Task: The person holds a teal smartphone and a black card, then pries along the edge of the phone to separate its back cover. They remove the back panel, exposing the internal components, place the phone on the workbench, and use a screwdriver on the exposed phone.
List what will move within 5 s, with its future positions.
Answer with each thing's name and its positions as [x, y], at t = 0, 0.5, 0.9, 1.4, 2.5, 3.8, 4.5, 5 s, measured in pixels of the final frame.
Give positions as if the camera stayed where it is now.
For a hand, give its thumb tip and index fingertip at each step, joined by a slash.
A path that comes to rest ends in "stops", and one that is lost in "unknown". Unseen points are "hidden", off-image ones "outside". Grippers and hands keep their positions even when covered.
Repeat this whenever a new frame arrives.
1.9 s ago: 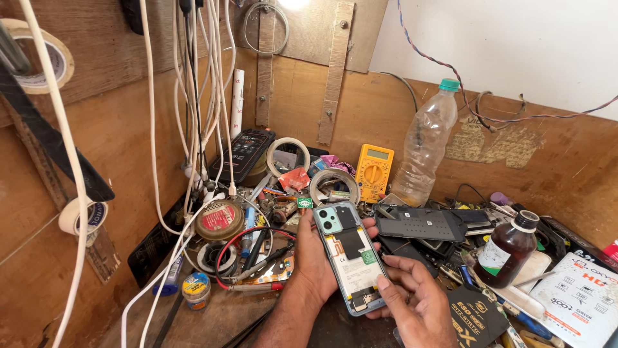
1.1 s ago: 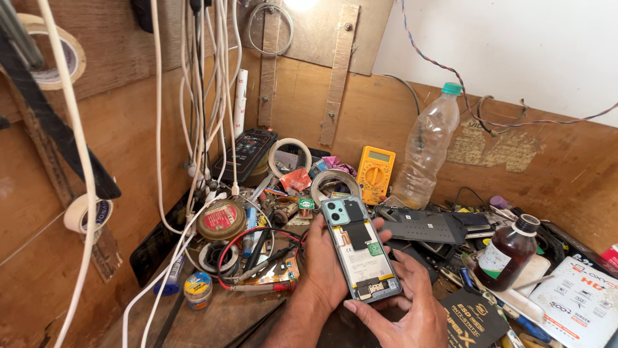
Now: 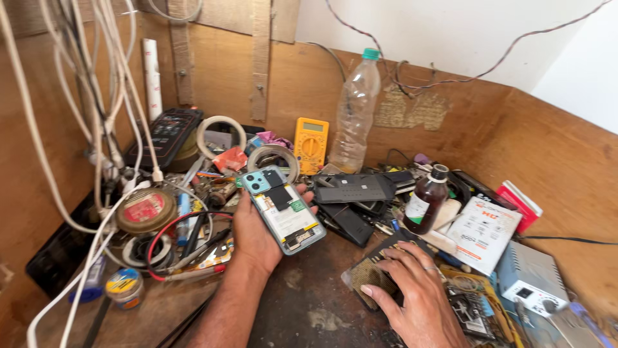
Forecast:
teal smartphone with exposed back: [283, 210] [286, 213] [282, 212] [280, 208] [279, 207] [258, 192] [268, 187] [317, 227]
black card with gold print: [384, 271] [387, 263] [384, 266] [365, 202] [358, 198] stops
white screen protector packet: [481, 234] [481, 234] [481, 234] [481, 234] [484, 231] [418, 225] [338, 264] [330, 280]
left hand: [241, 184]/[285, 178] [251, 186]/[289, 180] [244, 187]/[283, 179] [242, 184]/[282, 177] [240, 182]/[282, 176] [213, 171]/[253, 153] [232, 148]/[282, 151] [284, 198]/[311, 193]
right hand: [367, 291]/[380, 266] [378, 298]/[370, 260] [417, 286]/[379, 248] [401, 225]/[385, 195] [482, 236]/[534, 227] [437, 257]/[439, 249] [302, 281]/[296, 263] [337, 255]/[359, 217]

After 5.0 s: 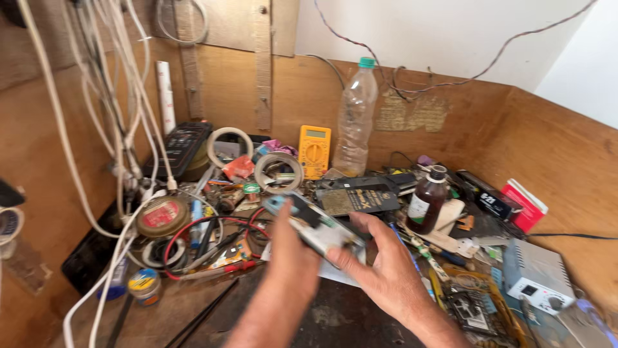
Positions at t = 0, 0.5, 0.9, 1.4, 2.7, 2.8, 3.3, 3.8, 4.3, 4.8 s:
teal smartphone with exposed back: [317, 227] [349, 231] [328, 237] [331, 238] [325, 248] [317, 254] [309, 261] [315, 254] stops
white screen protector packet: [323, 266] [323, 266] [323, 266] [323, 266] [305, 267] [296, 266] [319, 276] stops
red and black multimeter leads: [208, 247] [208, 247] [208, 247] [187, 245] [204, 241] stops
left hand: [286, 201]/[311, 196] [319, 254]/[311, 255] [233, 257]/[241, 241] [256, 227]/[260, 218] [295, 301]/[270, 213] [289, 297]/[261, 208] [294, 294]/[287, 216] [308, 278]/[294, 216] [306, 277]/[290, 221] [309, 279]/[296, 219]
right hand: [334, 253]/[356, 217] [349, 257]/[370, 225] [320, 263]/[349, 225] [323, 265]/[350, 229] [324, 281]/[348, 227] [318, 288]/[337, 228] [317, 285]/[318, 219] [467, 258]/[466, 246] [538, 297]/[542, 272] [535, 297]/[533, 274]

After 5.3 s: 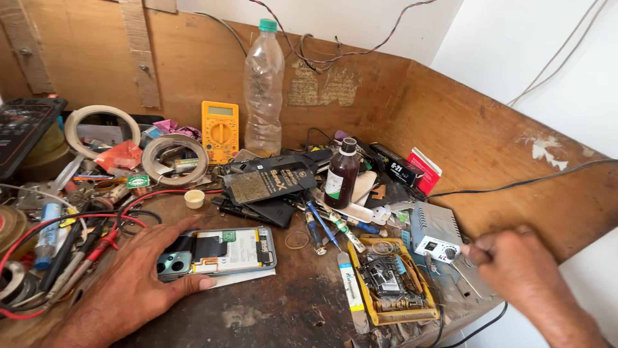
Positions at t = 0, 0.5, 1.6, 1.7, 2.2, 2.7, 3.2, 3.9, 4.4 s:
teal smartphone with exposed back: [217, 252] [217, 252] [211, 250] [208, 251] [203, 248] [187, 247] stops
blue precision screwdriver: [323, 224] [323, 224] [315, 217] [313, 216] [336, 188] [262, 182] [261, 202] [257, 205] [249, 201]
left hand: [209, 281]/[190, 218] [212, 283]/[191, 217] [203, 283]/[180, 213] [205, 291]/[178, 215] [195, 285]/[167, 215] [190, 269]/[161, 211] [186, 273]/[162, 215] [185, 275]/[160, 211] [185, 274]/[156, 215]
right hand: [469, 250]/[477, 253] [443, 263]/[463, 263] [319, 228]/[329, 225] [315, 230]/[325, 230] [332, 206]/[338, 202] [247, 193]/[246, 179] [245, 210]/[269, 165] [238, 213]/[256, 169] [224, 219]/[240, 166]

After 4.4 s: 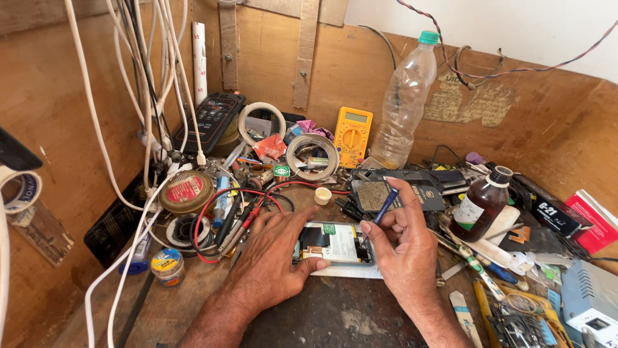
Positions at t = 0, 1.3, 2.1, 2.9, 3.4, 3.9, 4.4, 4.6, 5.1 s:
teal smartphone with exposed back: [330, 244] [329, 242] [333, 240] [334, 240] [335, 240] [334, 236] [334, 235] [334, 239] [355, 199]
blue precision screwdriver: [380, 212] [388, 215] [411, 217] [422, 218] [402, 235] [412, 243] [412, 242] [401, 248] [418, 247]
left hand: [325, 267]/[309, 207] [324, 267]/[311, 206] [326, 273]/[324, 206] [326, 273]/[325, 207] [326, 272]/[328, 206] [323, 266]/[318, 196] [322, 265]/[319, 194] [320, 266]/[320, 199] [297, 204]/[269, 176]
right hand: [364, 225]/[390, 179] [383, 216]/[402, 183] [410, 216]/[410, 204] [424, 214]/[436, 201] [387, 226]/[384, 231] [380, 232]/[377, 228] [382, 231]/[378, 229] [374, 238]/[373, 239] [405, 220]/[399, 223]

